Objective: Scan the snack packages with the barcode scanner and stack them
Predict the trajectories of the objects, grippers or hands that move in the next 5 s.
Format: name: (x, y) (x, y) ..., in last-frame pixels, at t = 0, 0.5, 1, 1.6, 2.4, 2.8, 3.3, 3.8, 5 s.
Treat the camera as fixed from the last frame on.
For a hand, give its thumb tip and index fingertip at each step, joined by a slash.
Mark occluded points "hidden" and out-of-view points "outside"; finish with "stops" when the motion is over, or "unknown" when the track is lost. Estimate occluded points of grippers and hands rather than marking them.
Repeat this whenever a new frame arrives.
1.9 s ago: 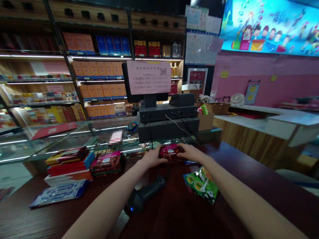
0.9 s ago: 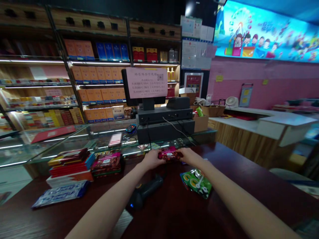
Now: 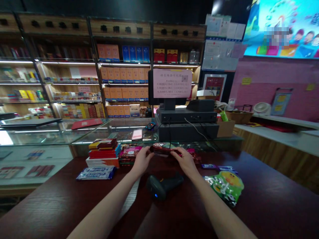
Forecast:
pink and maroon snack package: (162, 150) (152, 156) (151, 157) (149, 159) (138, 153) (136, 153) (135, 153) (133, 153) (143, 155)
black handheld barcode scanner: (163, 186) (163, 186) (163, 186) (163, 186) (163, 186) (162, 188) (152, 176) (151, 178) (162, 185)
left hand: (152, 153)/(153, 153) (142, 157)/(143, 152) (143, 160)/(145, 146) (144, 167)/(143, 148) (135, 162)/(130, 146) (133, 162)/(128, 146) (132, 160)/(127, 146) (131, 161)/(126, 147) (137, 163)/(136, 149)
right hand: (172, 151)/(171, 151) (161, 153)/(161, 152) (160, 151)/(160, 153) (159, 153)/(158, 153) (168, 186)/(160, 164) (170, 191)/(158, 177) (156, 185)/(151, 171) (155, 189)/(151, 173) (164, 160)/(163, 154)

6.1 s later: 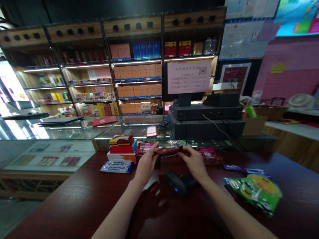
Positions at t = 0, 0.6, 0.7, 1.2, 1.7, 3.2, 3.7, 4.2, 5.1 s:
pink and maroon snack package: (168, 151) (152, 147) (151, 146) (145, 147) (146, 148) stops
left hand: (157, 155)/(157, 143) (139, 153)/(145, 151) (138, 152)/(144, 151) (134, 149)/(139, 143) (136, 153)/(142, 144) (143, 152)/(144, 147) (162, 153)/(164, 147) (186, 156)/(187, 151) (203, 160)/(199, 149)
right hand: (178, 153)/(178, 151) (161, 151)/(160, 147) (158, 152)/(157, 146) (151, 151)/(150, 145) (151, 151)/(150, 148) (155, 151)/(153, 146) (174, 154)/(171, 148) (201, 157)/(196, 150) (217, 160)/(212, 152)

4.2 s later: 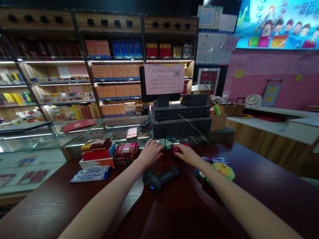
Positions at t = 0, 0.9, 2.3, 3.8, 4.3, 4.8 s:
pink and maroon snack package: (181, 149) (183, 150) (161, 149) (143, 159) (146, 160) (140, 155)
left hand: (162, 154)/(164, 149) (179, 156)/(176, 146) (153, 159)/(156, 147) (138, 163)/(137, 151) (141, 165)/(143, 153) (134, 165)/(133, 149)
right hand: (176, 153)/(172, 148) (190, 155)/(187, 148) (172, 155)/(166, 145) (151, 157)/(154, 157) (155, 155)/(155, 159) (157, 155)/(156, 149)

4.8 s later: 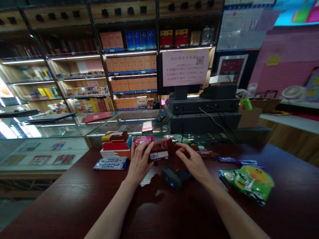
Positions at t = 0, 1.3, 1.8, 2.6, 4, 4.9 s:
pink and maroon snack package: (159, 150) (147, 148) (147, 148) (148, 148) (164, 153) (161, 152)
black handheld barcode scanner: (176, 177) (168, 173) (168, 173) (177, 178) stops
left hand: (152, 158)/(153, 143) (141, 157)/(141, 143) (141, 157)/(141, 143) (142, 157)/(141, 143) (153, 160)/(148, 142) (151, 157)/(152, 146)
right hand: (178, 152)/(175, 145) (174, 183)/(168, 168) (174, 184)/(168, 170) (187, 188)/(174, 170) (175, 156)/(174, 153) (178, 158)/(170, 151)

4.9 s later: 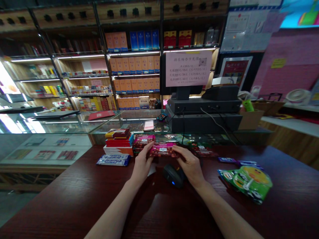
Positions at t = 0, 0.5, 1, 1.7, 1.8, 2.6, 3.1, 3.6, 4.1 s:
pink and maroon snack package: (162, 149) (158, 144) (144, 138) (142, 138) (143, 137) (143, 137) (143, 137) (147, 137) (147, 137)
left hand: (153, 154)/(154, 143) (151, 153)/(151, 139) (136, 147)/(141, 134) (135, 142)/(143, 133) (134, 142)/(142, 133) (134, 143)/(141, 133) (134, 145)/(142, 132) (144, 145)/(153, 136) (166, 148)/(173, 141)
right hand: (178, 156)/(171, 148) (170, 154)/(166, 140) (156, 145)/(149, 135) (151, 144)/(146, 137) (151, 143)/(147, 138) (150, 142)/(148, 138) (153, 143)/(149, 139) (165, 147)/(161, 140) (187, 150)/(181, 142)

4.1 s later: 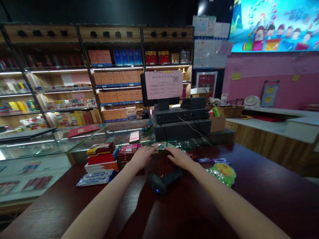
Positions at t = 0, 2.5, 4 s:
green and maroon snack package: (190, 156) (186, 148) (156, 157)
left hand: (150, 157)/(157, 150) (183, 153)/(182, 142) (144, 161)/(145, 156)
right hand: (169, 157)/(164, 149) (195, 151)/(192, 146) (161, 158)/(161, 156)

